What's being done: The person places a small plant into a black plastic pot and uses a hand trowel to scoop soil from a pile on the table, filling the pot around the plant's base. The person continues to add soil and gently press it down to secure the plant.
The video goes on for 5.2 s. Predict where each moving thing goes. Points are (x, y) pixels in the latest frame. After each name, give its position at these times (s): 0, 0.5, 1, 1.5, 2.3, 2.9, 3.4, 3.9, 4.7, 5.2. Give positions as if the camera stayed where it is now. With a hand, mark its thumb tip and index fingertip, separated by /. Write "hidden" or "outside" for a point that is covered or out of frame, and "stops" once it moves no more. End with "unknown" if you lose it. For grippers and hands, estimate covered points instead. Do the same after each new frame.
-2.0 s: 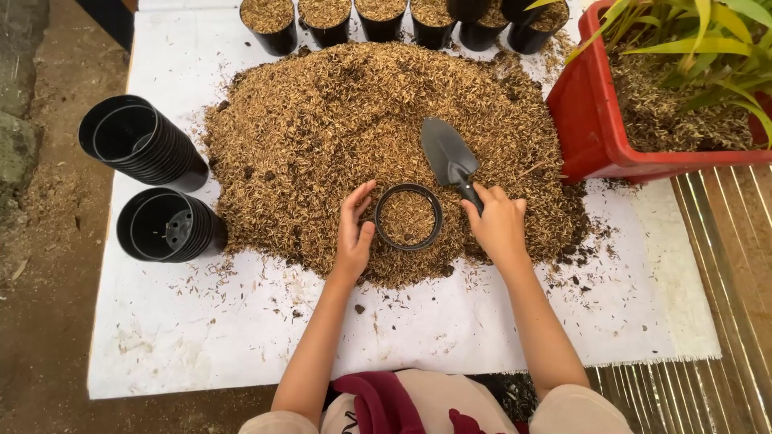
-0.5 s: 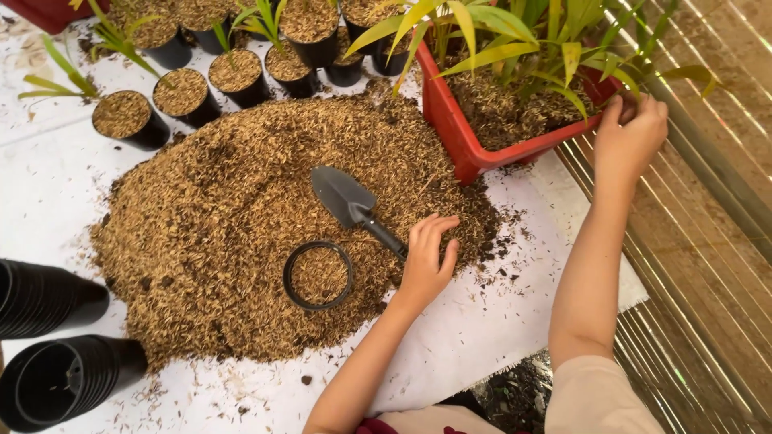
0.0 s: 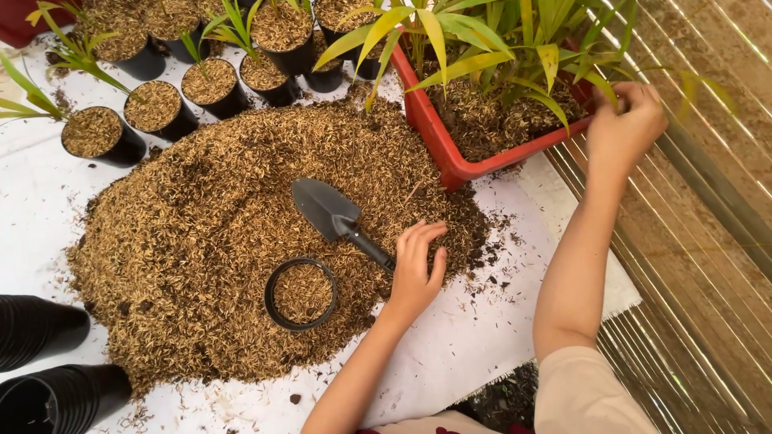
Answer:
small green seedling: (657, 82) (710, 64) (742, 168) (532, 241) (352, 190) stops
left hand: (442, 248)/(444, 228) (425, 241)/(425, 221) (411, 252)/(414, 233) (387, 285)/(397, 273) (321, 351)/(330, 338) (325, 331)/(269, 282) (326, 329)/(272, 280) stops
right hand: (597, 89)/(607, 92) (693, 75)/(686, 79) (727, 155)/(720, 141) (512, 224)/(499, 217) (368, 216)/(372, 197) (325, 294)/(311, 297) (318, 292)/(316, 299) (313, 295)/(308, 300) (320, 296)/(320, 296) (318, 298)/(328, 294)

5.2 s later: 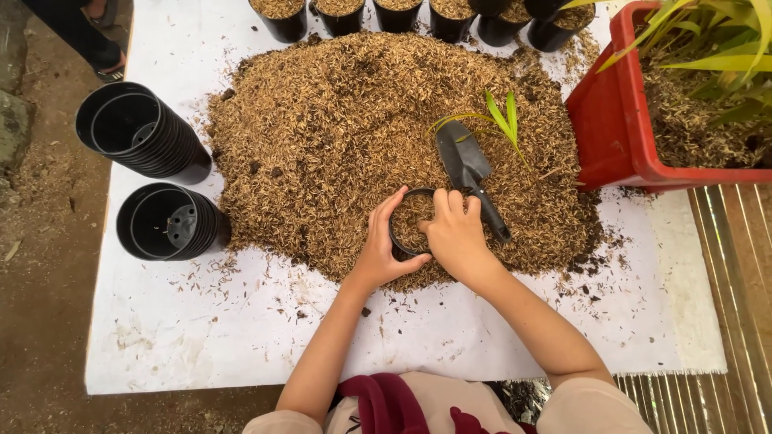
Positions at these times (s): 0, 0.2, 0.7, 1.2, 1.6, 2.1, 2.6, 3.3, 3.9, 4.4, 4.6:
left hand: (432, 259)/(403, 195) (433, 260)/(404, 195) (433, 260)/(406, 195) (432, 256)/(413, 227) (435, 258)/(415, 229) (432, 258)/(415, 222) (430, 261)/(414, 229) (431, 259)/(410, 233) (435, 263)/(414, 229) (436, 262)/(411, 230) (435, 261)/(407, 233)
right hand: (420, 228)/(429, 230) (420, 230)/(429, 230) (417, 228)/(438, 231) (426, 223)/(432, 222) (429, 226)/(428, 225) (430, 228)/(433, 227) (426, 223)/(434, 221) (439, 231)/(432, 230) (442, 226)/(430, 224) (449, 228)/(432, 226) (469, 224)/(431, 227)

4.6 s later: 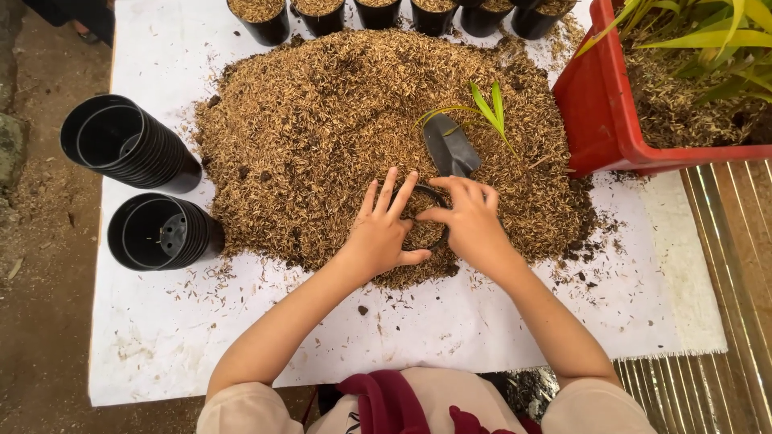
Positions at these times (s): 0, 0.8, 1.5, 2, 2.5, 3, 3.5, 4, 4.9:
small green seedling: (497, 127) (545, 92) (501, 149) (483, 188) (433, 217) (417, 215) (411, 210) (414, 210) (422, 205)
left hand: (428, 257)/(400, 231) (429, 259)/(399, 233) (433, 257)/(404, 228) (419, 260)/(403, 231) (418, 256)/(402, 231) (408, 219)/(401, 203) (406, 214)/(397, 215) (405, 218)/(397, 218) (405, 217)/(401, 213)
right hand: (460, 219)/(423, 223) (536, 153)/(528, 151) (448, 187)/(450, 179) (413, 199)/(420, 197) (407, 224)/(412, 223) (415, 219)/(414, 217) (434, 223)/(430, 216) (424, 229)/(420, 229) (434, 226)/(431, 221)

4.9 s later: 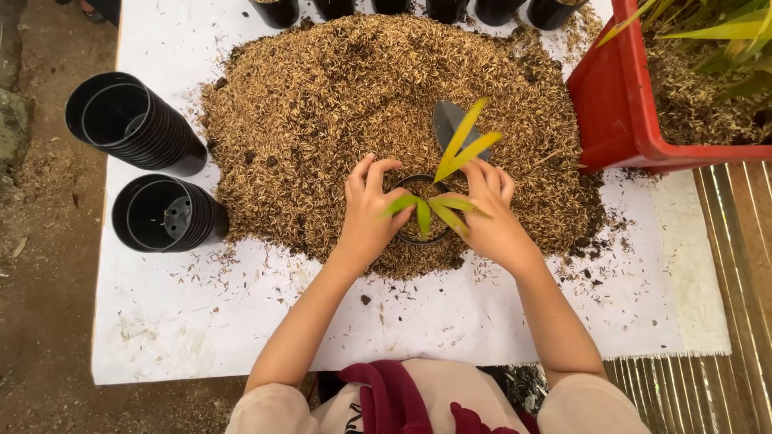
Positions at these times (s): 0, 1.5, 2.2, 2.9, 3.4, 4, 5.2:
dark metal hand trowel: (468, 154) (468, 154) (470, 159) (485, 139) (520, 153) (490, 157) (512, 198)
left hand: (411, 207)/(407, 202) (434, 243)/(419, 194) (422, 207)/(415, 203) (419, 207)/(415, 206) stops
right hand: (441, 217)/(438, 212) (424, 194)/(425, 165) (482, 208)/(495, 187) (523, 173)/(519, 161) (580, 163)/(574, 152) (543, 161)/(532, 160) (576, 210)/(567, 199)

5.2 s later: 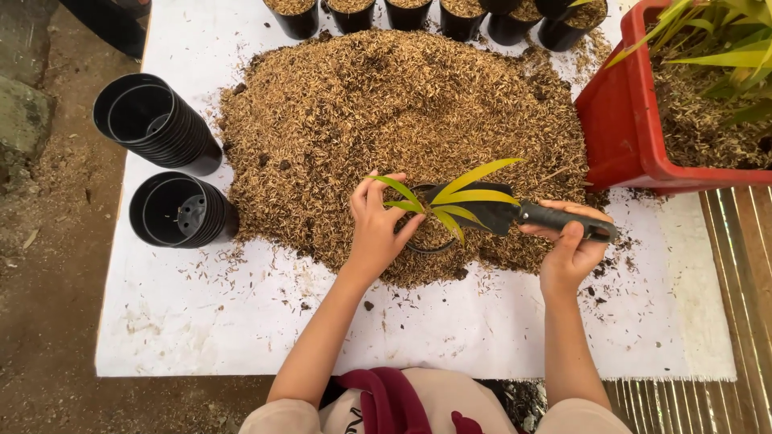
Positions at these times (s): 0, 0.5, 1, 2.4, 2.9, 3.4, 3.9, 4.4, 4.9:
dark metal hand trowel: (519, 211) (522, 210) (564, 206) (530, 187) (517, 224) (530, 211) (499, 197) (520, 204) (522, 209)
right hand: (581, 226)/(573, 215) (577, 206)/(572, 200) (624, 201)/(623, 203) (599, 192)/(581, 193) (585, 205)/(572, 207) (603, 202)/(587, 200) (572, 193)/(558, 187) (590, 201)/(577, 196) (587, 200)/(572, 198)

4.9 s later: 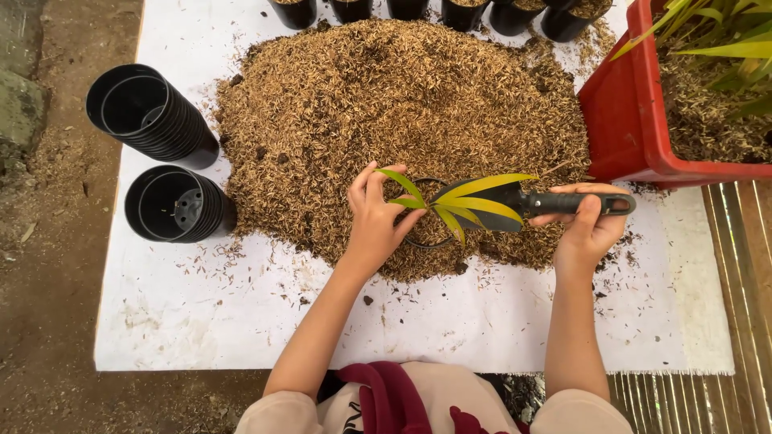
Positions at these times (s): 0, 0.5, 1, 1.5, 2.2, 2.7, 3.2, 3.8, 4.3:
dark metal hand trowel: (523, 203) (525, 202) (483, 151) (482, 148) (519, 146) (501, 169) (487, 176) (520, 172) (549, 184)
small green seedling: (434, 203) (434, 202) (441, 220) (436, 212) (436, 205) (438, 206) (432, 205) (430, 202) (426, 198)
right hand: (590, 194)/(575, 192) (605, 194)/(589, 191) (557, 123)/(538, 119) (557, 119)/(535, 113) (587, 156)/(576, 157) (534, 198)/(538, 189) (501, 209)/(515, 200) (525, 196)/(516, 187) (487, 206)/(490, 192)

